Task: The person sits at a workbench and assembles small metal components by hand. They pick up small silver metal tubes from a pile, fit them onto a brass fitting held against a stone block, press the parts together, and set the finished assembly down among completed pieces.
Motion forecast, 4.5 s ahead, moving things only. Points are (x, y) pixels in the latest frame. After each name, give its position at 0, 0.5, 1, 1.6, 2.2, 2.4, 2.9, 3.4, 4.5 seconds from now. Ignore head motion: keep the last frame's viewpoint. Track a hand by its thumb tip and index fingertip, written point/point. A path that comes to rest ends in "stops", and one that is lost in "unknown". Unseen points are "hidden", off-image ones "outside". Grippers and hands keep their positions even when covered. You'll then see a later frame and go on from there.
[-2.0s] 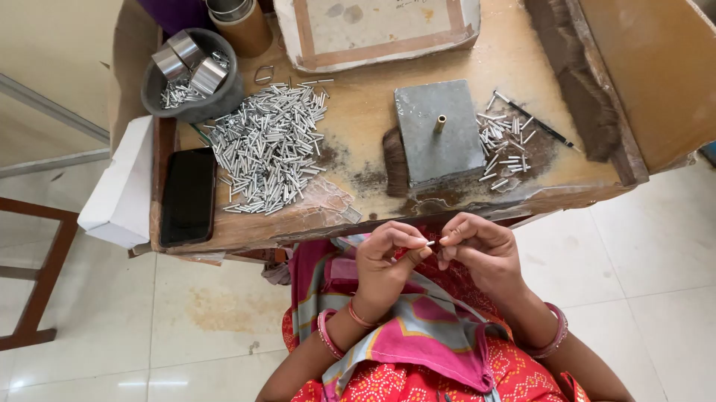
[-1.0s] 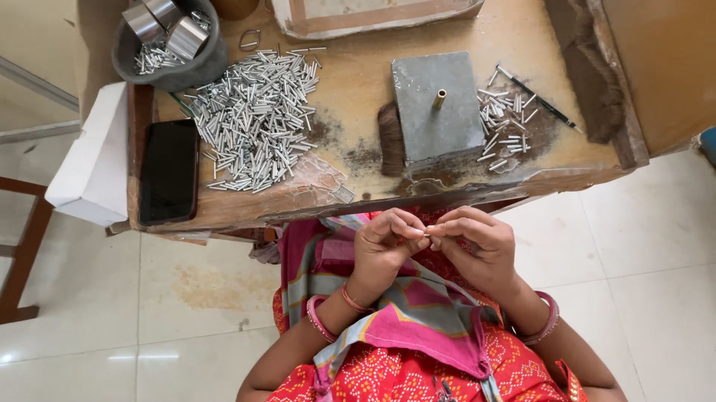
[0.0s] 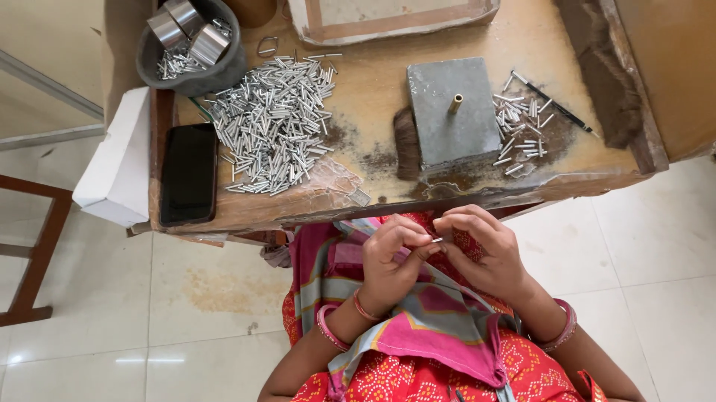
small silver tube: (436, 240) (400, 220) (410, 227) (427, 235) (443, 189) (449, 173) (463, 132) stops
left hand: (437, 244)/(424, 241) (403, 227)/(390, 228) (401, 230)/(396, 232) (423, 236)/(413, 237) (416, 226)/(408, 228) (407, 229)/(401, 236) (336, 161)/(331, 163) (328, 166)/(324, 168) (393, 170)/(389, 169)
right hand: (446, 244)/(443, 222) (427, 209)/(427, 205) (417, 230)/(414, 223) (432, 237)/(435, 231) (423, 226)/(424, 217) (414, 233)/(417, 227) (403, 289)/(402, 269) (521, 229)/(533, 229) (453, 223)/(448, 220)

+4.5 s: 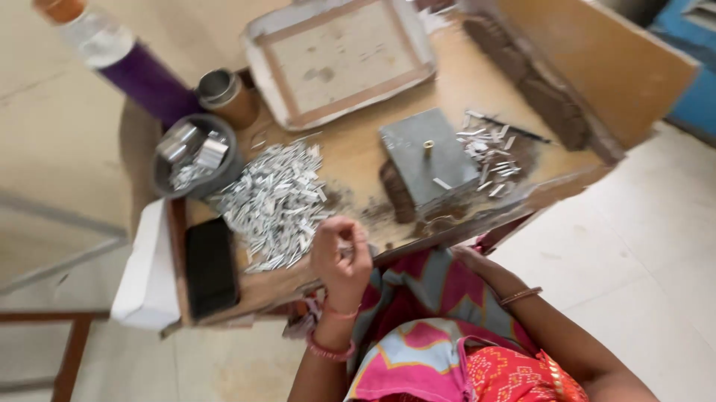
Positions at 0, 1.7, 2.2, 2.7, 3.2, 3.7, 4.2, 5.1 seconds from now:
small silver tube: (441, 183) (441, 183) (441, 183) (441, 183) (384, 195) hidden hidden hidden
right hand: (444, 257)/(439, 255) (480, 257)/(493, 274) unknown

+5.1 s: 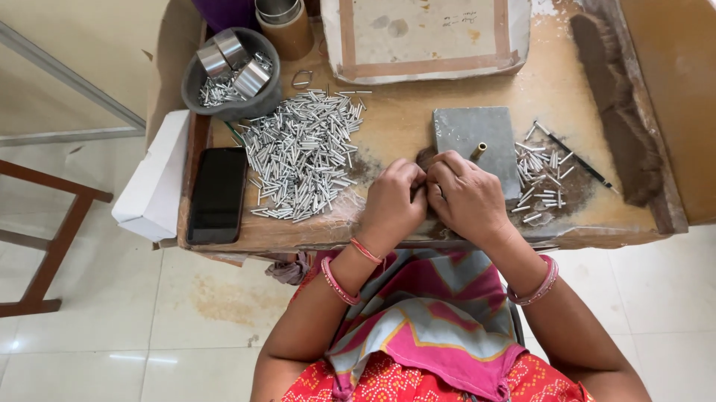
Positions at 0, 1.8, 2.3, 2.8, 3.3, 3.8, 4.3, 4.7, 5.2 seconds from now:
right hand: (431, 184)/(434, 175) (473, 231)/(476, 222) (464, 241)/(469, 230) (466, 266)/(462, 263) (461, 267)/(464, 252) (478, 228)/(481, 221) (475, 233)/(473, 229) (476, 242)/(466, 240) (480, 260)/(476, 253)

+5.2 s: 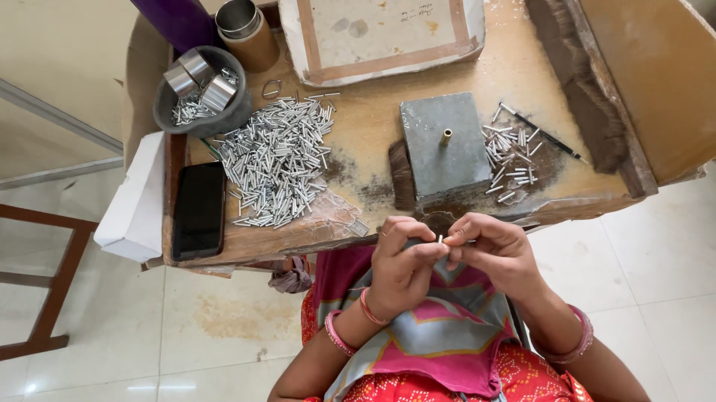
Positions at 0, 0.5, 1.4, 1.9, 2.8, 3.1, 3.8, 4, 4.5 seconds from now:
small silver tube: (440, 239) (447, 248) (451, 250) (452, 250) (441, 240) (471, 178) hidden hidden hidden
left hand: (436, 252)/(441, 245) (444, 255)/(433, 253) (449, 258)/(440, 252) (450, 257)/(439, 251) (444, 250)/(433, 250) (422, 233)/(416, 206) (386, 210)/(391, 187) (395, 199)/(395, 185) (400, 207)/(398, 189)
right hand: (458, 252)/(453, 245) (467, 250)/(462, 246) (465, 253)/(460, 241) (461, 251)/(464, 243) (447, 243)/(446, 236) (470, 187)/(471, 186) (406, 200)/(403, 189) (405, 194)/(402, 185) (430, 224)/(429, 216)

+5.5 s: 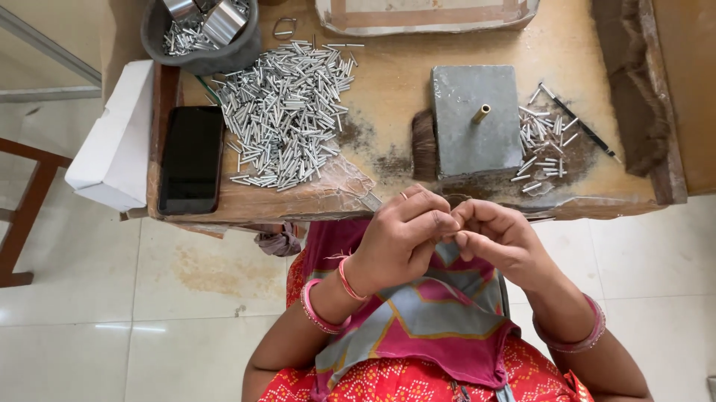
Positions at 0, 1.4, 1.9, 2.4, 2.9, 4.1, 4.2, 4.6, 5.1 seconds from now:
brass tube fitting: (481, 114) (471, 162) (469, 157) (464, 156) (488, 172) (470, 159) (471, 157) (464, 160) (464, 160)
tuft of brown bristles: (459, 229) (475, 158) (479, 159) (484, 161) (489, 163) (379, 207) (388, 210) (417, 218) (432, 211)
left hand: (439, 230)/(451, 225) (467, 171)/(461, 157) (466, 166)/(461, 155) (461, 166)/(458, 155) (475, 184)/(471, 154) (370, 204)/(364, 206) (375, 207)/(370, 209) (415, 224)/(410, 226) (331, 135)/(341, 127)
right hand: (460, 239)/(455, 230) (486, 155)/(485, 149) (480, 168)/(478, 132) (482, 168)/(470, 140) (505, 156)/(500, 154) (431, 191)/(430, 179) (429, 194)/(427, 178) (422, 235)/(421, 221) (450, 210)/(448, 205)

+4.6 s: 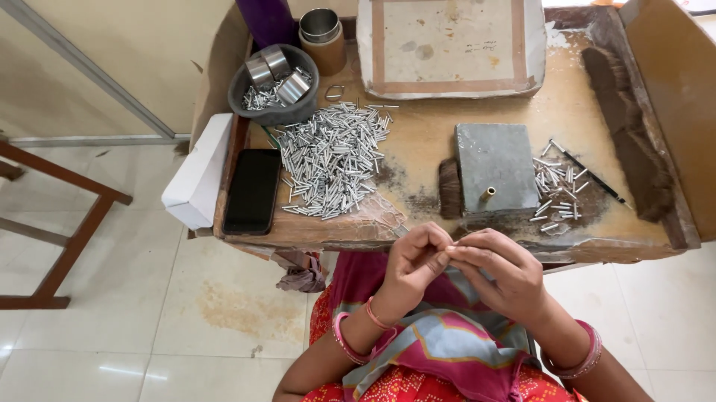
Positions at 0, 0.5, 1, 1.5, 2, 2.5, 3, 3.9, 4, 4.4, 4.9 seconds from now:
small silver tube: hidden hidden hidden hidden (478, 252) (483, 260) (486, 260) (492, 261) (491, 262) (497, 264) (532, 225)
tuft of brown bristles: (451, 247) (463, 246) (470, 237) (477, 246) (485, 255) (489, 260) hidden hidden hidden hidden hidden
left hand: (449, 253)/(444, 254) (376, 177)/(384, 171) (460, 228)/(466, 221) (470, 253)/(479, 242) (471, 263)/(475, 260) (480, 266)/(471, 263) (482, 266)/(473, 260) (486, 264)/(478, 260) (484, 262)/(476, 263) (492, 263)/(480, 263) (483, 204)/(477, 206)
right hand: (455, 261)/(456, 248) (479, 246)/(478, 242) (483, 238)/(480, 235) (488, 250)/(479, 244) (503, 266)/(497, 261) (501, 266)/(496, 260) (495, 266)/(497, 241) (500, 265)/(508, 259) (501, 265)/(509, 257) (503, 264)/(509, 259) (522, 218)/(526, 218)

